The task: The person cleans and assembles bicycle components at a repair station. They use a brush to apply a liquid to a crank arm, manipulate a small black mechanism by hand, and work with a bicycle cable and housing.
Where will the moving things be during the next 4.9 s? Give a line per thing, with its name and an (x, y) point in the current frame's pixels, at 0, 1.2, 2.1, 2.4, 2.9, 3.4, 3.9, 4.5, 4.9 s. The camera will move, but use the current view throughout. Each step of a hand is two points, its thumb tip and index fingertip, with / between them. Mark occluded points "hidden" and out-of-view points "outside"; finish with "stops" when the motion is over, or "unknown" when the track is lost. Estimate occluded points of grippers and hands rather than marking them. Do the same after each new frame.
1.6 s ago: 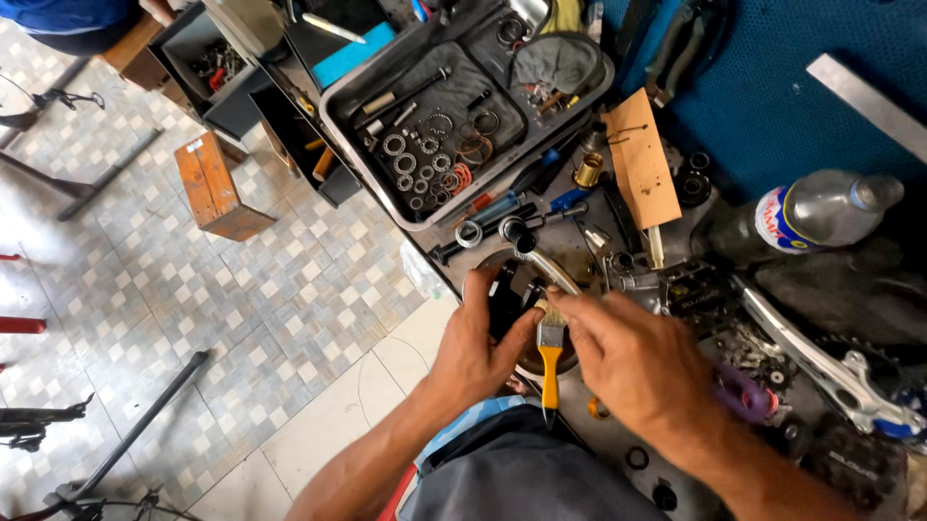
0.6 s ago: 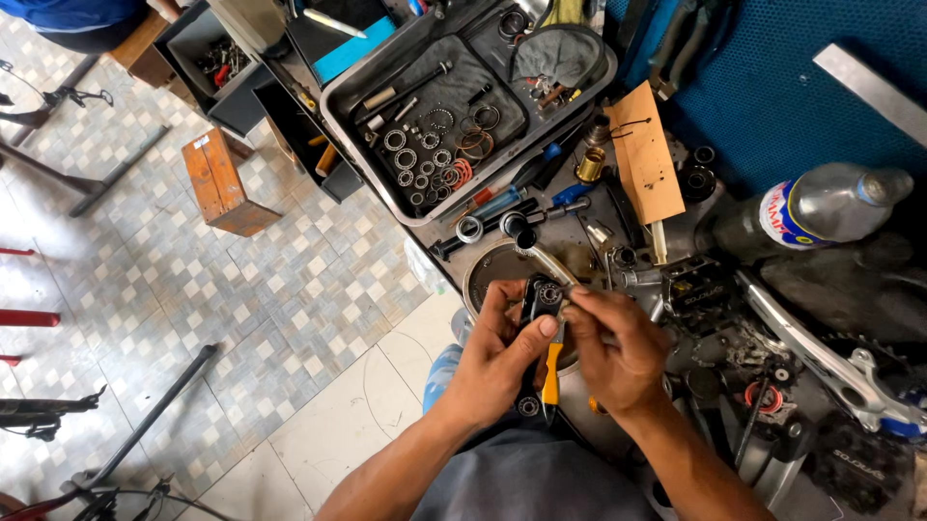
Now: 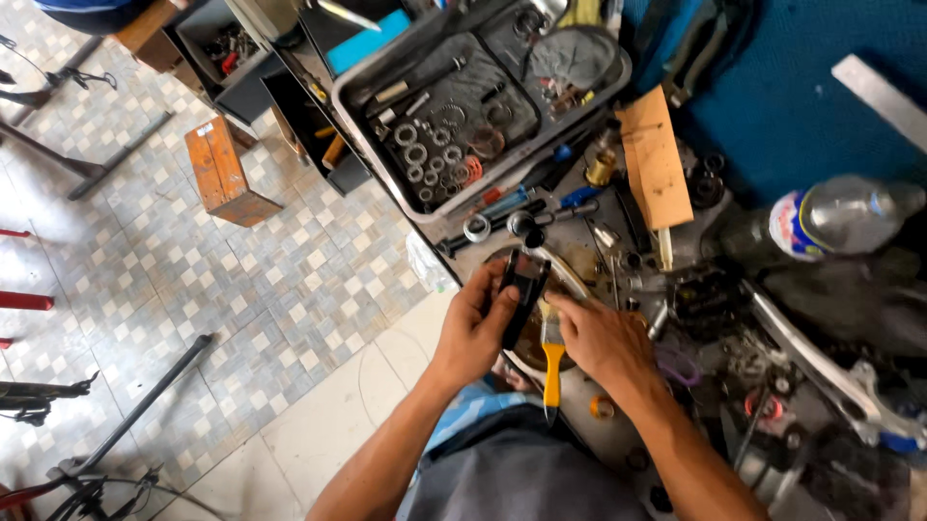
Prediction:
black suspension link with bearings: (519, 297) (512, 283) (509, 286) (510, 286) (519, 285) (528, 282) (543, 321) (532, 331) (510, 300)
pointed metal tweezers: hidden (573, 284) (557, 281) (558, 282) (559, 282) (558, 282) (578, 286) (596, 268) (609, 248)
left hand: (516, 291)/(521, 265) (541, 297)/(523, 271) (538, 295)/(529, 269) (540, 296)/(530, 271) (546, 299)/(537, 277) (548, 296)/(544, 278) (557, 305)/(563, 294) (545, 322)/(561, 291) (497, 265)/(524, 253)
right hand: (562, 314)/(552, 290) (586, 300)/(581, 257) (575, 301)/(568, 277) (579, 302)/(573, 277) (577, 302)/(573, 289) (569, 302)/(566, 289) (581, 305)/(595, 285) (564, 284)/(564, 262) (591, 251)/(592, 229)

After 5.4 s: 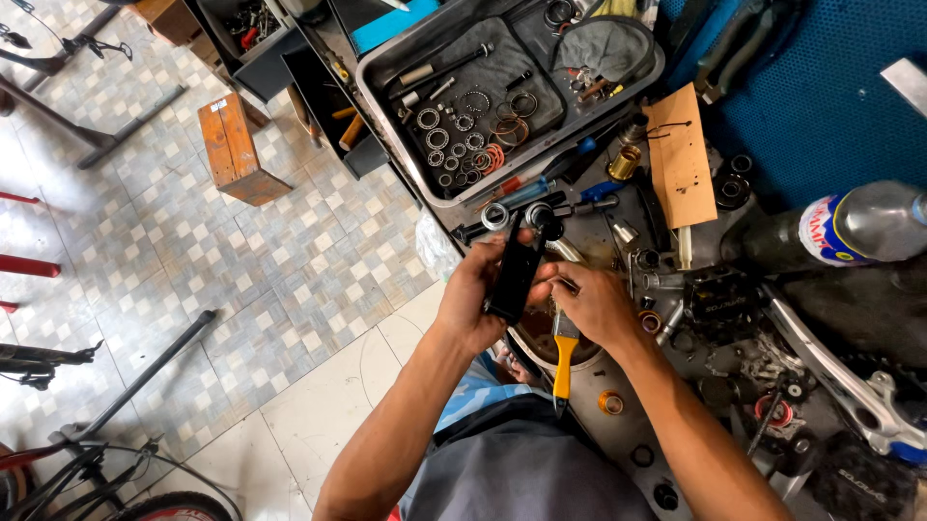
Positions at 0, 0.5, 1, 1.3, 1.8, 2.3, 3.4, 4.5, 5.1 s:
black suspension link with bearings: (516, 275) (520, 280) (540, 282) (542, 286) (534, 301) (543, 320) (573, 336) (599, 328) (549, 323)
pointed metal tweezers: (562, 279) (579, 279) (608, 254) (612, 258) (611, 266) (608, 277) (620, 292) (723, 335) (725, 357)
left hand: (498, 241)/(525, 240) (504, 271)/(518, 233) (536, 297)/(543, 239) (542, 311)/(546, 246) (516, 315)/(545, 246) (528, 342)/(556, 269) (568, 374)/(571, 280) (602, 354)/(623, 319) (621, 376)/(632, 383)
right hand: (552, 286)/(551, 269) (569, 278)/(589, 253) (614, 267)/(610, 247) (614, 273)/(610, 250) (614, 281)/(614, 266) (608, 289)/(607, 278) (610, 295)/(607, 286) (652, 366)/(658, 294) (641, 364)/(653, 315)

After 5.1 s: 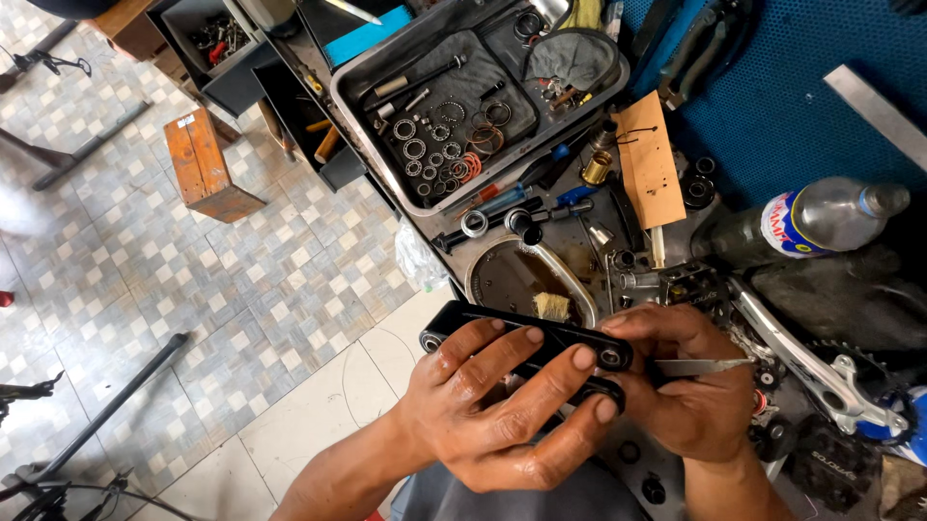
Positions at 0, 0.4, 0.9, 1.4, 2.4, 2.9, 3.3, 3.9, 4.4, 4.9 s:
black suspension link with bearings: (524, 342) (561, 346) (580, 365) (575, 357) (585, 366) (571, 371) (554, 340) (542, 342) (543, 343) (577, 354)
pointed metal tweezers: (698, 368) (697, 364) (713, 325) (707, 312) (710, 333) (701, 337) (679, 328) (655, 323) (650, 320) (652, 314)
left hand: (595, 395)/(604, 405) (588, 384)/(601, 362) (601, 392)/(571, 327) (602, 395)/(566, 321) (594, 403)/(576, 340) (587, 396)/(570, 335) (558, 372)/(542, 314) (529, 313)/(559, 298) (532, 316)/(563, 307) (577, 379)/(555, 324)
right hand: (618, 376)/(627, 327) (613, 356)/(624, 307) (630, 325)/(624, 283) (629, 321)/(616, 287) (626, 336)/(614, 302) (625, 339)/(615, 303) (602, 327)/(600, 294) (589, 331)/(586, 294) (584, 332)/(583, 293) (603, 325)/(590, 301)

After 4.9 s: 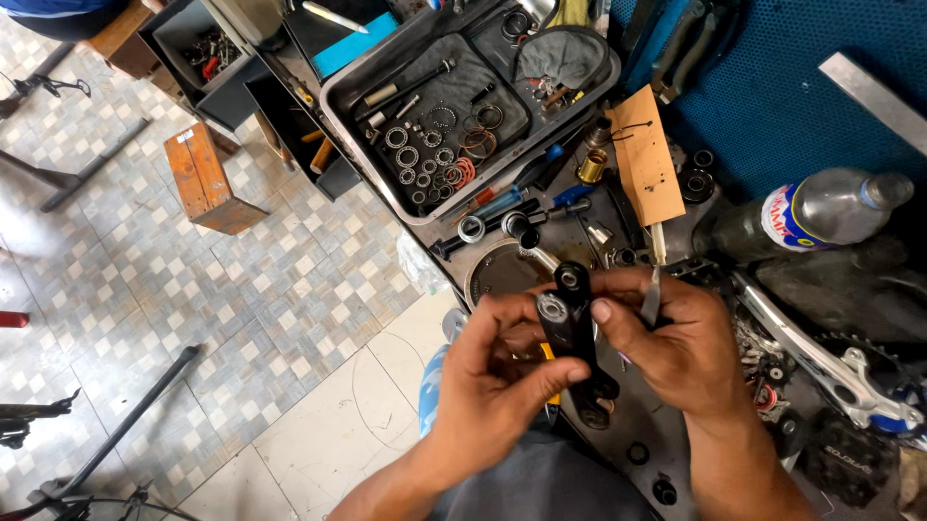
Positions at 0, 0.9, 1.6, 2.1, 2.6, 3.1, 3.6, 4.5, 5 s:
black suspension link with bearings: (577, 342) (581, 312) (592, 315) (619, 329) (623, 325) (559, 303) (505, 295) (508, 294) (508, 304)
yellow-handled paintbrush: (549, 355) (549, 355) (549, 355) (549, 355) (549, 355) (549, 355) (549, 355) (600, 311) (589, 336)
pointed metal tweezers: (652, 298) hidden (724, 316) (749, 300) (759, 307) (685, 293) (622, 280) stops
left hand: (576, 367)/(552, 311) (519, 311)/(509, 251) (516, 342)/(515, 284) (545, 372)/(556, 306) (548, 364)/(554, 294) (519, 326)/(514, 259) (524, 297)/(525, 295) (514, 312)/(504, 292) (517, 318)/(502, 305)
right hand: (602, 311)/(589, 287) (604, 374)/(605, 313) (664, 360)/(664, 291) (671, 350)/(682, 281) (679, 351)/(691, 286) (608, 347)/(615, 292) (623, 325)/(628, 300) (578, 314)/(573, 294) (561, 334)/(556, 320)

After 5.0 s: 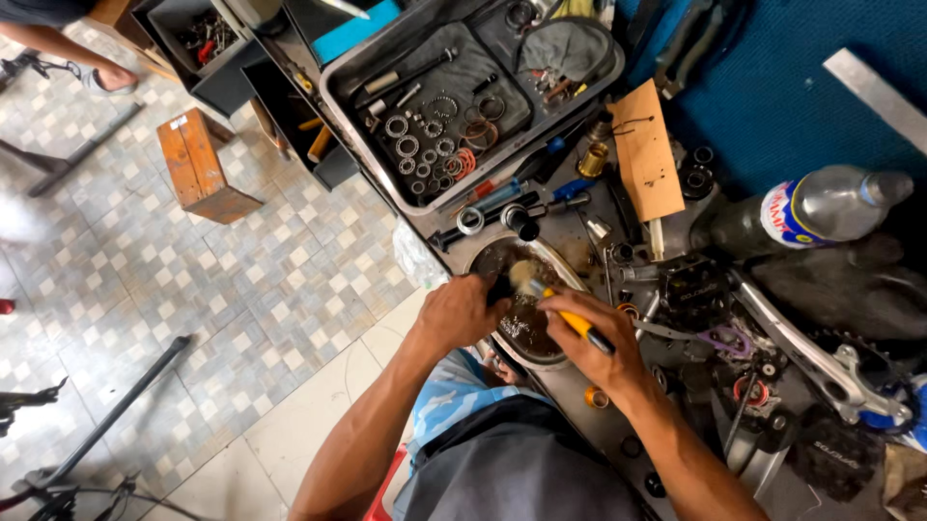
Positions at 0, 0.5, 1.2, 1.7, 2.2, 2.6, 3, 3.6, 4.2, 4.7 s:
yellow-handled paintbrush: (563, 310) (563, 308) (577, 289) (580, 288) (579, 296) (590, 292) (583, 292) (584, 308) (587, 297) (575, 291)
left hand: (507, 304)/(493, 292) (507, 304)/(494, 275) (502, 293)/(492, 279) (503, 296)/(494, 279) (501, 302)/(493, 287) (500, 298)/(491, 287) (501, 300)/(489, 285) (496, 295)/(485, 261) (505, 291)/(491, 258) (500, 315)/(481, 302)
right hand: (551, 319)/(546, 305) (554, 317)/(548, 300) (562, 286)/(562, 280) (560, 294)/(559, 273) (552, 303)/(543, 287) (561, 295)/(549, 282) (556, 299)/(551, 280) (554, 311)/(564, 300) (560, 293)/(564, 292) (550, 299)/(552, 286)

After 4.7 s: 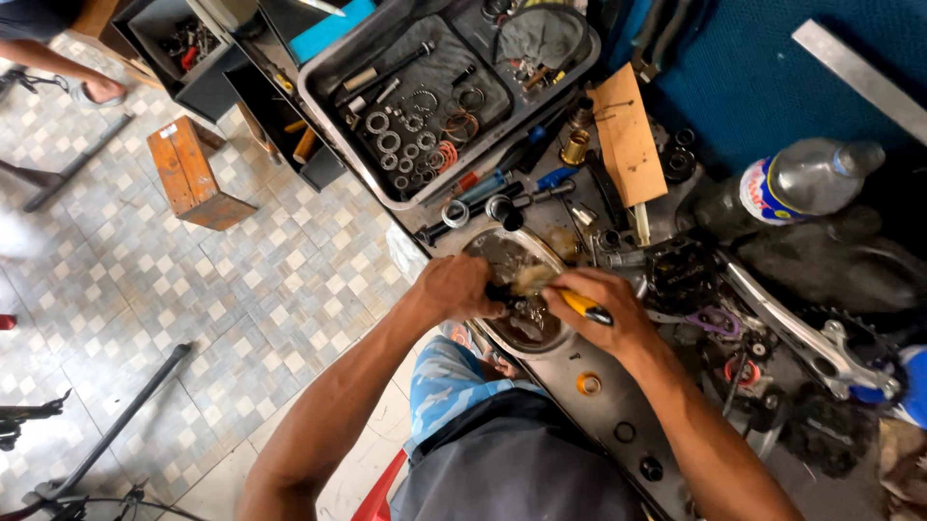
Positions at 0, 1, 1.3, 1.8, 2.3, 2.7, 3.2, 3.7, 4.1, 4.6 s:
black suspension link with bearings: (498, 292) (511, 273) (513, 276) (502, 278) (501, 275) (502, 271) (501, 268) (500, 252) (505, 254) (495, 257)
left hand: (499, 314)/(480, 300) (491, 286)/(487, 262) (486, 289)/(491, 253) (483, 285)/(495, 259) (480, 294)/(490, 261) (487, 289)/(496, 256) (492, 290)/(487, 261) (485, 281)/(491, 233) (488, 277)/(497, 229) (493, 281)/(494, 237)
right hand: (548, 297)/(551, 285) (553, 288)/(558, 278) (553, 289)/(558, 282) (563, 278)/(559, 285) (549, 294)/(554, 284) (555, 276)/(561, 277) (554, 312)/(555, 288) (555, 273)/(563, 281) stops

